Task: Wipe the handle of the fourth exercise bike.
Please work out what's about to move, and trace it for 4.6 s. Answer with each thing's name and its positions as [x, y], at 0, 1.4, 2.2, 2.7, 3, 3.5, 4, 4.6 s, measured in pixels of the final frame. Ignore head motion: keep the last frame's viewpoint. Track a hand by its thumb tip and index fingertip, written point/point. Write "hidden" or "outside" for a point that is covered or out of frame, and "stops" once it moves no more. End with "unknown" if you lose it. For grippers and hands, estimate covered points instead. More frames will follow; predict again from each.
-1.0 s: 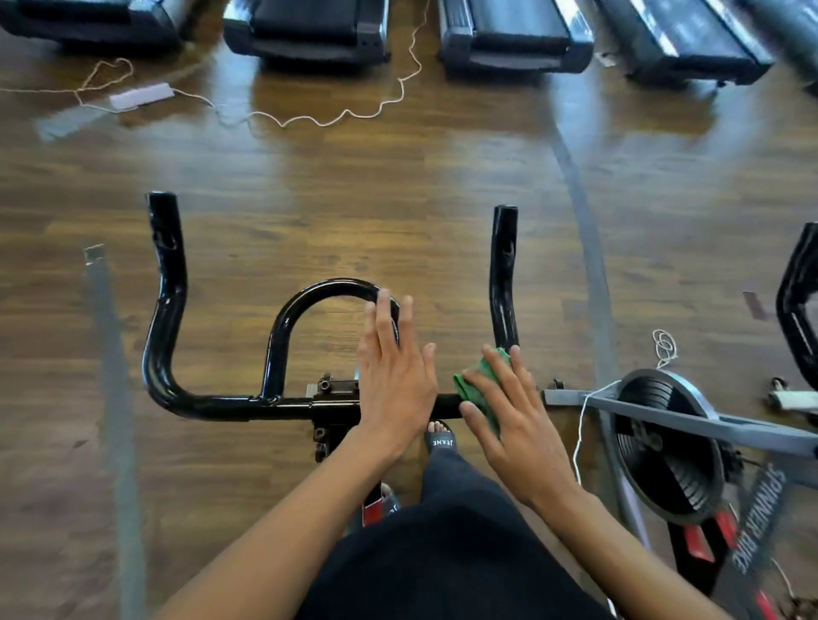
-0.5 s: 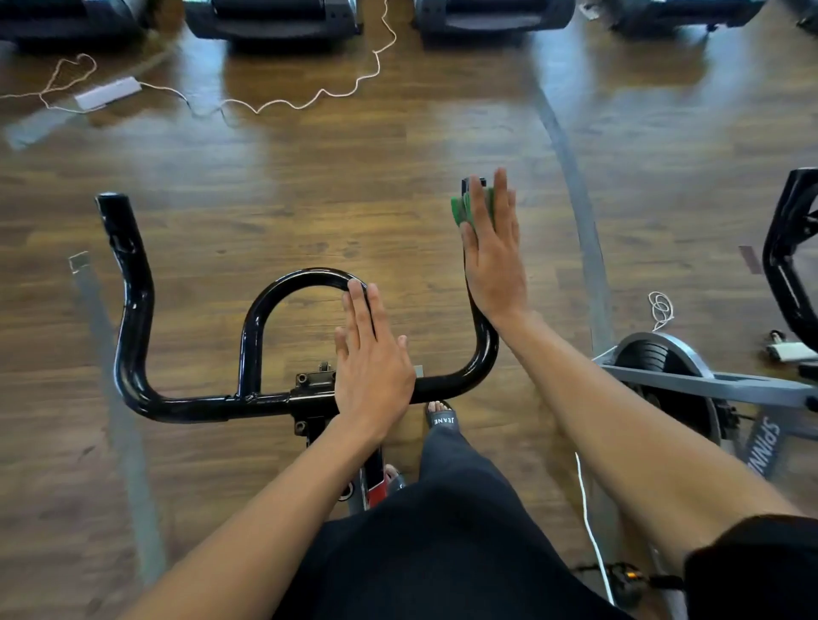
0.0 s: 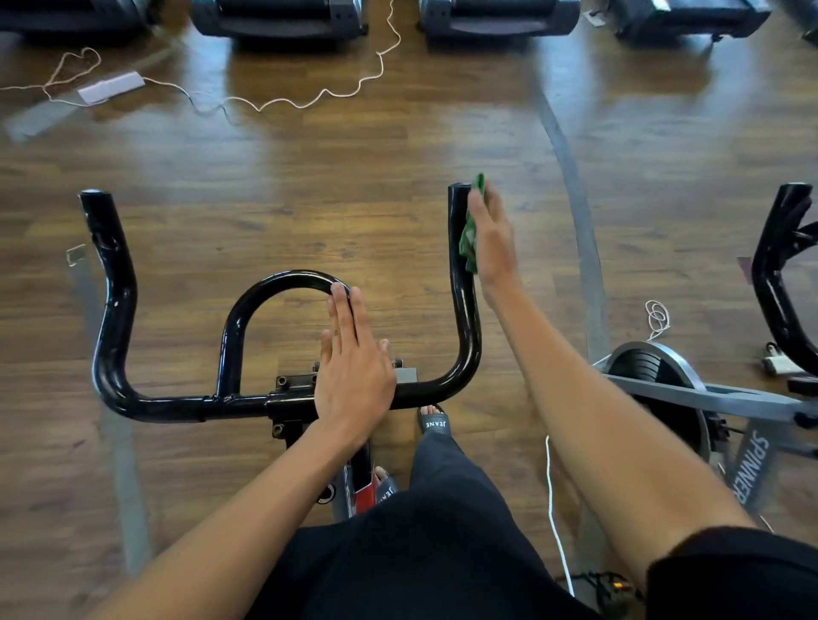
green cleaning cloth: [472, 230] [475, 192] [361, 363] [292, 388] [252, 418] [144, 425] [110, 397] [91, 299]
left hand: [381, 339]/[344, 291] [315, 310]/[300, 280] [249, 308]/[240, 291] [240, 309]/[251, 290] [141, 342]/[144, 325] [64, 355]/[105, 342] [18, 376]/[109, 355] [50, 345]/[126, 338]
right hand: [471, 193]/[469, 184] [438, 251]/[439, 224] [355, 377]/[346, 327] [291, 398]/[264, 365] [270, 427]/[237, 410] [155, 425]/[111, 398] [93, 384]/[75, 365] [85, 337]/[108, 318]

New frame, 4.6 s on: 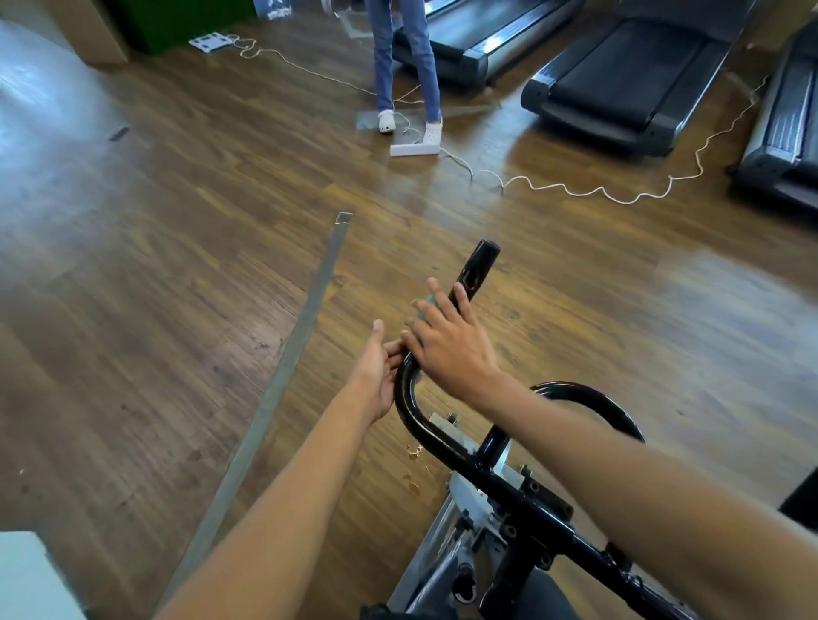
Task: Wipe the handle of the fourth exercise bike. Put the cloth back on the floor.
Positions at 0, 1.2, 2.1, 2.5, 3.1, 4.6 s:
green cleaning cloth: [426, 309] [613, 346] outside outside outside outside
left hand: [381, 324]/[417, 346] [637, 317]/[624, 332] outside outside outside outside
right hand: [409, 337]/[421, 327] [592, 343]/[612, 308] outside outside outside outside

